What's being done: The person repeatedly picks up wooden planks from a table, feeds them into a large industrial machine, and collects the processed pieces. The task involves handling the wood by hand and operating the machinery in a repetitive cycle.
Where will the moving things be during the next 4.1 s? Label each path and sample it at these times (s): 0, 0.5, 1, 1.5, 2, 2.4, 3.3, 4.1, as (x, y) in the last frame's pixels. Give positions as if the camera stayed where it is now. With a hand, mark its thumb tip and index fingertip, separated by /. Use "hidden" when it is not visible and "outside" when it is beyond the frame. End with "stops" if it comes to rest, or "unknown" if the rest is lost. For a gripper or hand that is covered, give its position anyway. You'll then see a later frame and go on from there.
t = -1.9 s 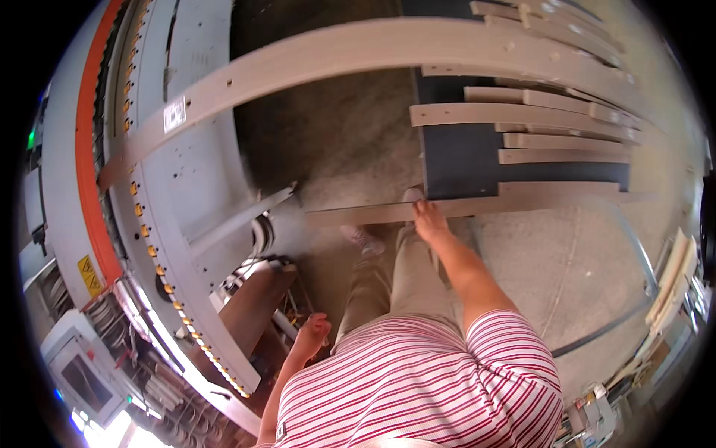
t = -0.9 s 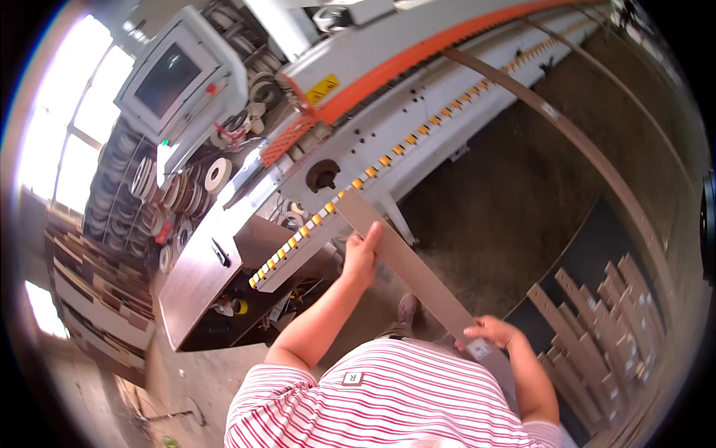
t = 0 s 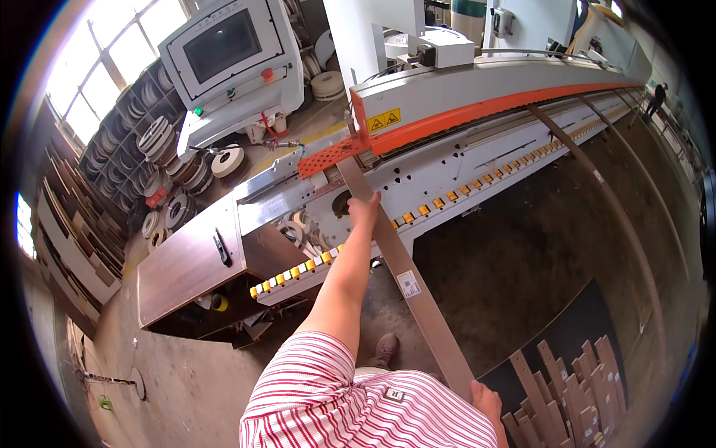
long wooden plank with label: (425, 314) (426, 264) (443, 230) (528, 290) (589, 138) stops
narrow wooden plank: outside outside outside outside outside outside outside (509, 410)
narrow wooden plank: outside outside outside outside outside outside outside (486, 423)
left hand: (379, 194)/(352, 201) (377, 188)/(355, 196) (386, 186)/(367, 194) (414, 184)/(402, 182) (407, 275)/(416, 262) (360, 339)/(364, 334) (398, 356)/(394, 353) (444, 337)/(439, 325)
right hand: (474, 382)/(475, 392) (478, 373)/(479, 388) (486, 374)/(487, 390) (525, 343)/(524, 348) (452, 394)/(459, 388) (460, 434)/(470, 432) (484, 428)/(487, 425) (438, 361)/(465, 344)

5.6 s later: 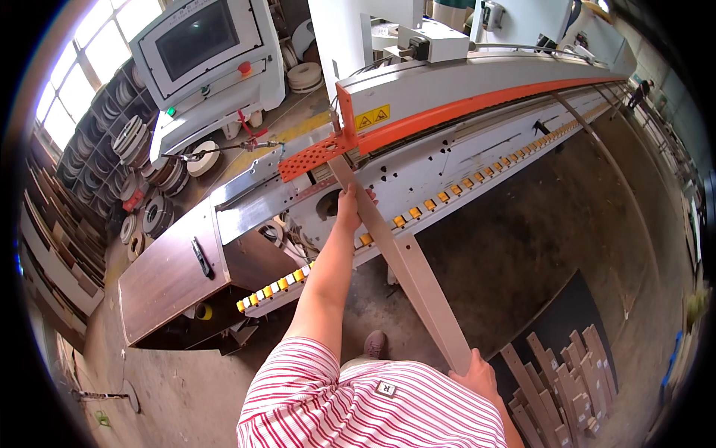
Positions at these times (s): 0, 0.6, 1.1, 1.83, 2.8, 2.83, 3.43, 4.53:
narrow wooden plank: (394, 258) (398, 252) (447, 235) (614, 125) stops
narrow wooden plank: (434, 305) (440, 293) (477, 268) (396, 255) (406, 228) (407, 229) (591, 129) (591, 129)
left hand: (349, 183)/(360, 186) (352, 176)/(363, 184) (391, 159)/(384, 165) (353, 184)/(355, 191) (355, 169)/(365, 178) (357, 168)/(367, 178) (397, 210)/(391, 201) (408, 363)/(406, 361)
right hand: (452, 374)/(471, 359) (458, 368)/(479, 348) (502, 332)/(521, 309) (437, 348)/(456, 332) (442, 327)/(459, 311) (444, 326)/(461, 309) (461, 357)/(471, 348) (508, 418)/(513, 412)

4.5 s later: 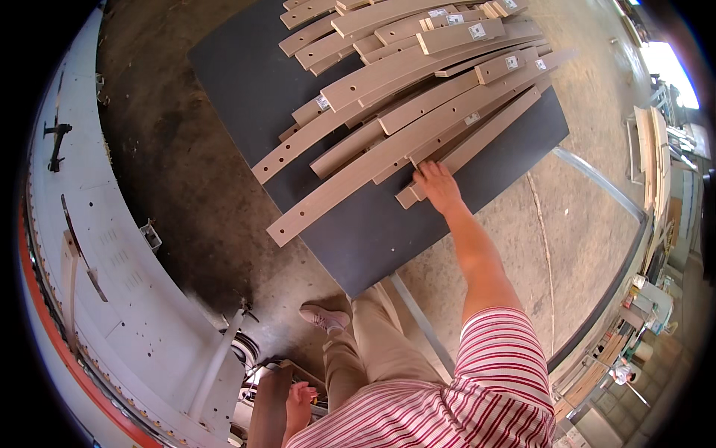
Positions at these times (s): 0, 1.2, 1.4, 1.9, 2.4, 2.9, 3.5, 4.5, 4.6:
narrow wooden plank with label: (475, 132) (274, 413) (261, 438) outside outside (216, 443) (210, 440) outside hidden
narrow wooden plank with label: (468, 157) (278, 416) (267, 425) outside (221, 417) (211, 407) (198, 417) (166, 410) (171, 420)
narrow wooden plank: (481, 139) outside outside outside (224, 399) (214, 389) (204, 398) (162, 380) (168, 389)
left hand: (306, 390)/(306, 385) (249, 425)/(244, 418) (236, 444)/(235, 436) outside (186, 442)/(182, 433) (181, 436)/(179, 428) (177, 435)/(175, 424) (152, 430)/(153, 412) (154, 435)/(153, 412)
right hand: (427, 181)/(418, 170) (332, 352)/(308, 342) (339, 337)/(317, 321) (328, 414)/(296, 380) (335, 433)/(317, 408) (325, 423)/(305, 395) (301, 439)/(271, 413) outside/(231, 422) outside/(261, 438)

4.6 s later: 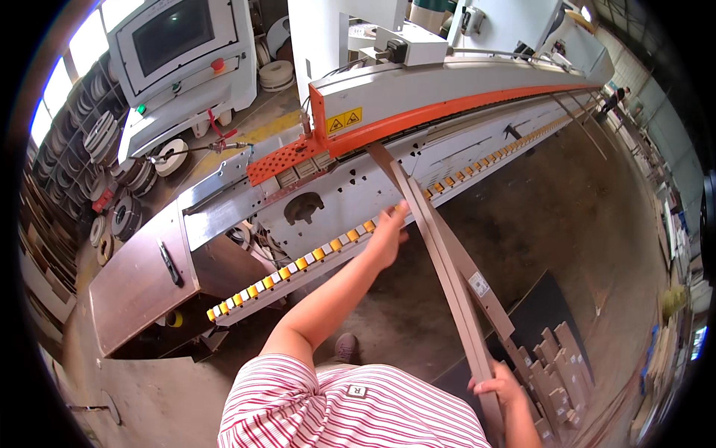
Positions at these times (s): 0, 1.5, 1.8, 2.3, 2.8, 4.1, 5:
narrow wooden plank with label: (447, 269) (362, 269) (369, 264) (413, 244) (574, 154) stops
narrow wooden plank: (460, 278) (381, 276) (389, 269) (432, 248) (371, 268) (367, 248) (550, 150)
left hand: (400, 202)/(396, 205) (309, 186)/(319, 193) (315, 183)/(328, 190) (361, 163)/(359, 173) (334, 201)/(338, 206) (316, 182)/(328, 191) (376, 282)/(379, 267)
right hand: (480, 386)/(475, 368) (423, 372)/(439, 353) (432, 367)/(446, 345) (467, 335)/(481, 309) (423, 359)/(439, 342) (408, 342)/(423, 324) (425, 382)/(434, 373)

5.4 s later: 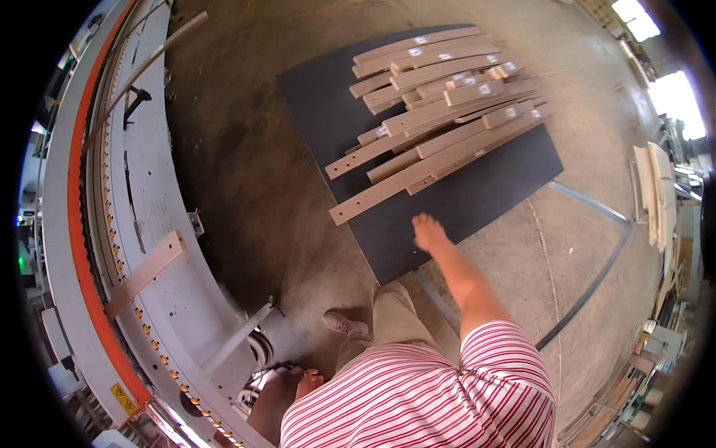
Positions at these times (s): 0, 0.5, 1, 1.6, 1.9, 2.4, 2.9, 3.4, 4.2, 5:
long wooden plank with drilled holes: (444, 160) (454, 168) (444, 226) (292, 371) (274, 367) (249, 374) (243, 372) (238, 362) outside outside
left hand: (321, 378)/(314, 371) (324, 357)/(325, 356) (271, 354)/(270, 349) (198, 426)/(202, 425) (181, 397)/(188, 393) (173, 384)/(182, 379) (172, 389)/(184, 383) (167, 382)/(180, 377) (227, 347)/(216, 342) (318, 342)/(318, 341)
right hand: (417, 237)/(416, 222) (404, 200)/(399, 193) (360, 308)/(345, 293) (386, 307)/(373, 289) (366, 333)/(345, 305) (325, 377)/(287, 350) (315, 374)/(283, 342) (310, 360)/(277, 330) (367, 278)/(355, 266) (448, 183)/(440, 172)

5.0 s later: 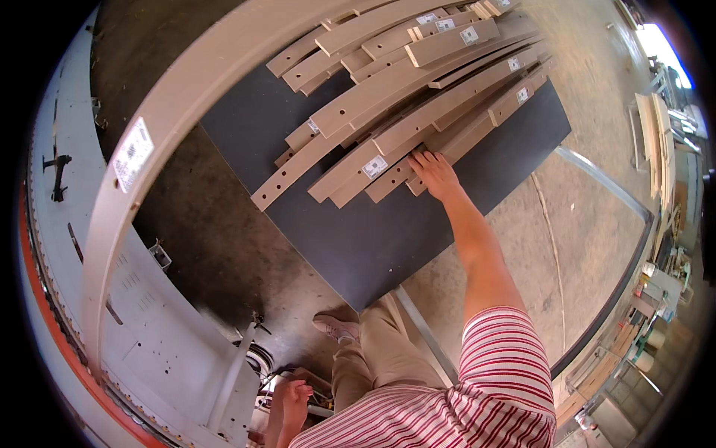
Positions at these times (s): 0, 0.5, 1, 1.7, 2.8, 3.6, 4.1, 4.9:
drilled wooden plank with label: (453, 137) (455, 142) (456, 179) (449, 182) (358, 256) (245, 412) (230, 404) (212, 392)
short wooden piece with label: (518, 97) (518, 97) (518, 97) (530, 162) (379, 292) outside outside outside
narrow wooden plank: (475, 132) (484, 145) (450, 204) (451, 212) (451, 212) hidden hidden hidden
left hand: (302, 388)/(302, 384) (300, 380)/(302, 377) (305, 379)/(305, 376) (291, 378)/(290, 376) (313, 369)/(311, 356) outside (202, 447)/(199, 439) (184, 437)/(182, 427)
right hand: (427, 173)/(413, 160) (425, 182)/(408, 166) (359, 265)/(351, 259) (502, 177)/(507, 171) (369, 272)/(350, 249) outside/(280, 441) outside (239, 443)/(217, 436)

